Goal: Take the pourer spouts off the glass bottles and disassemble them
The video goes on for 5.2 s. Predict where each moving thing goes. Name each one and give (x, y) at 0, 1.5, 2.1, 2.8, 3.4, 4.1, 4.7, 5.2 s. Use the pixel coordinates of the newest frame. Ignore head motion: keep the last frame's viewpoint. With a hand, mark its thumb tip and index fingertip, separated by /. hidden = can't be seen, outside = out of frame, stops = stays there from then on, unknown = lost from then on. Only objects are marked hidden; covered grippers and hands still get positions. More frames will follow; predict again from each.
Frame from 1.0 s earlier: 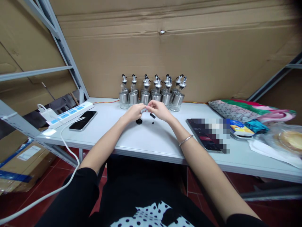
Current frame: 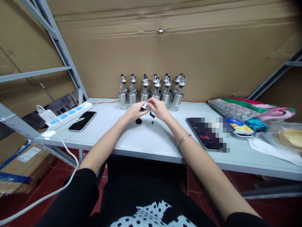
tiny black spout tip: hidden hidden hidden (153, 110) (154, 123) stops
right hand: (147, 103)/(147, 105) (148, 98)/(151, 106) (148, 100)/(155, 109) (153, 108)/(152, 113) (151, 122)/(154, 123) (150, 125)/(155, 123) (152, 126)/(157, 124) (150, 124)/(159, 122)

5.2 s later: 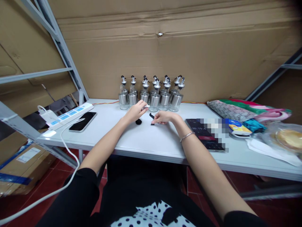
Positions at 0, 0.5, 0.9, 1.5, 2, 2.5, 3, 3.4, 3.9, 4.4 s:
left hand: (147, 109)/(147, 109) (148, 109)/(147, 109) (150, 113)/(146, 107) (146, 107)/(148, 102) (148, 110)/(147, 105) (151, 111)/(149, 104) (152, 110)/(148, 105) (150, 113)/(144, 106) (147, 110)/(144, 109) (151, 110)/(146, 104)
right hand: (150, 125)/(158, 122) (152, 121)/(160, 120) (146, 105)/(148, 111) (145, 106)/(145, 104) (147, 101)/(150, 106) (149, 98)/(151, 111) (148, 100)/(151, 109) (145, 102)/(150, 110) (147, 103)/(147, 111) (150, 99)/(150, 106)

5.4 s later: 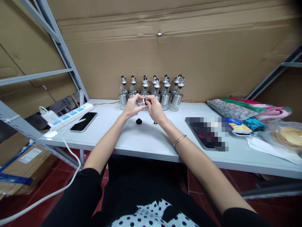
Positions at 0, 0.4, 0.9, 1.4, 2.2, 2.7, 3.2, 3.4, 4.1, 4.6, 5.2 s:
silver pourer spout body: (141, 102) (143, 101) (144, 105) (143, 106) (143, 107) (143, 107) (142, 108) (141, 107) (142, 109) (141, 108) (140, 107)
black plastic spout collar: (145, 102) (149, 100) (147, 104) (147, 105) (147, 107) (147, 107) (147, 108) stops
left hand: (148, 106)/(143, 101) (142, 105)/(139, 100) (147, 110)/(147, 102) (147, 110)/(146, 104) (148, 111)/(148, 105) (148, 113)/(146, 105) (147, 112)/(146, 105) (146, 113)/(145, 106) stops
right hand: (146, 102)/(144, 101) (149, 102)/(148, 99) (148, 102)/(148, 101) (145, 103)/(147, 107) (146, 108)/(148, 106) (148, 110)/(147, 108) (146, 110)/(146, 110) (146, 109)/(147, 107) (145, 108)/(147, 107) (146, 110)/(146, 108) (147, 109)/(144, 107)

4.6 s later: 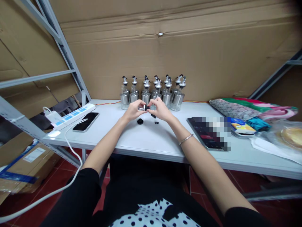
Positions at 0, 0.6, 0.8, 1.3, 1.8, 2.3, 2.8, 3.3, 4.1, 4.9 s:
silver pourer spout body: (143, 108) (141, 107) (142, 106) (142, 107) (142, 108) (141, 109) (142, 109) (142, 109) (142, 110) (135, 105)
left hand: (147, 112)/(145, 106) (147, 110)/(145, 105) (147, 109)/(146, 104) (147, 109)/(146, 104) (147, 112)/(146, 106) (146, 111)/(144, 107) (147, 112)/(145, 108) (147, 112)/(145, 108) (147, 113)/(145, 109) (139, 107)/(138, 102)

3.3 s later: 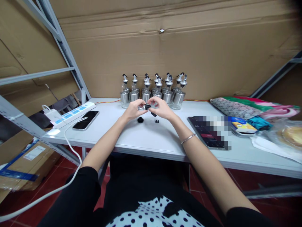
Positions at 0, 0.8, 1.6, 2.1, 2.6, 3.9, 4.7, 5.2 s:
silver pourer spout body: (142, 108) (142, 109) (135, 103) (137, 109) stops
black plastic spout collar: (147, 107) (147, 108) (149, 105) (148, 110) (146, 117) (142, 121) stops
left hand: (147, 111)/(145, 107) (148, 112)/(145, 108) (139, 106)/(138, 101) (140, 115)/(141, 108) (140, 115)/(141, 114) (135, 115)/(138, 112) (141, 114)/(141, 112) (140, 113)/(141, 112)
right hand: (149, 108)/(148, 105) (148, 110)/(148, 107) (150, 106)/(148, 103) (148, 111)/(146, 108) (143, 120)/(140, 118) (146, 113)/(143, 113) stops

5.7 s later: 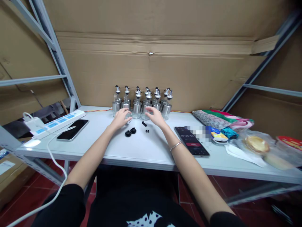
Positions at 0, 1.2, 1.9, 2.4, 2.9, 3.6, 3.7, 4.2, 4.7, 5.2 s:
steel-sleeved glass bottle: (137, 108) (137, 108) (151, 110) (145, 118) (159, 118) (149, 114) (152, 117) (148, 118) (138, 109) (137, 113)
silver pourer spout with black lever: (138, 93) (138, 92) (152, 101) (148, 91) (155, 81) (150, 90) (153, 93) (154, 88) (148, 92) (147, 100)
left hand: (131, 117)/(131, 115) (139, 96)/(137, 93) (170, 97)/(158, 104) (160, 101)/(148, 103) (169, 85)/(156, 93) (157, 93)/(152, 94) (160, 101)/(154, 102) (161, 97)/(150, 99) (149, 95)/(145, 97) (146, 103)/(143, 102)
right hand: (146, 113)/(144, 109) (144, 116)/(143, 111) (146, 107)/(149, 103) (141, 131)/(139, 123) (169, 119)/(149, 118) (148, 113)/(142, 112) (150, 112)/(142, 115) (149, 111)/(139, 115) (155, 103)/(154, 105) (154, 104)/(153, 105)

